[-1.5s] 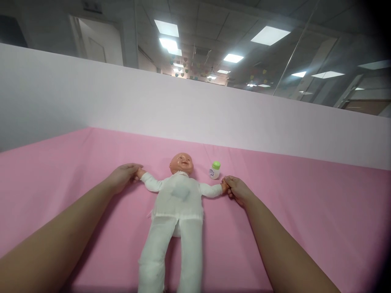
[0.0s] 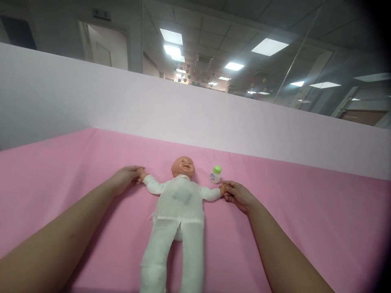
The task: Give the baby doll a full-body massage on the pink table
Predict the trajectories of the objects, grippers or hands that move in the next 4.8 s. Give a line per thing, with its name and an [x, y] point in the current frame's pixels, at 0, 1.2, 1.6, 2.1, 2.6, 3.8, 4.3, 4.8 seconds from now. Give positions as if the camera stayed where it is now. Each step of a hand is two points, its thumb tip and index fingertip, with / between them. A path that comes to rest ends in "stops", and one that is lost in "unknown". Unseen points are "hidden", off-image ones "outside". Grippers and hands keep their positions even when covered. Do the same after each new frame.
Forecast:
left hand: [145, 171]/[145, 169] [145, 172]/[145, 169] [145, 171]/[143, 172] [145, 172]/[145, 171] [146, 170]/[142, 174] [149, 177]/[148, 171] [152, 180]/[151, 182] [166, 194]/[171, 183]
right hand: [224, 187]/[222, 184] [224, 187]/[222, 182] [222, 186]/[226, 189] [224, 185]/[223, 186] [222, 186]/[226, 190] [224, 186]/[220, 183] [215, 187]/[217, 187] [206, 194]/[202, 183]

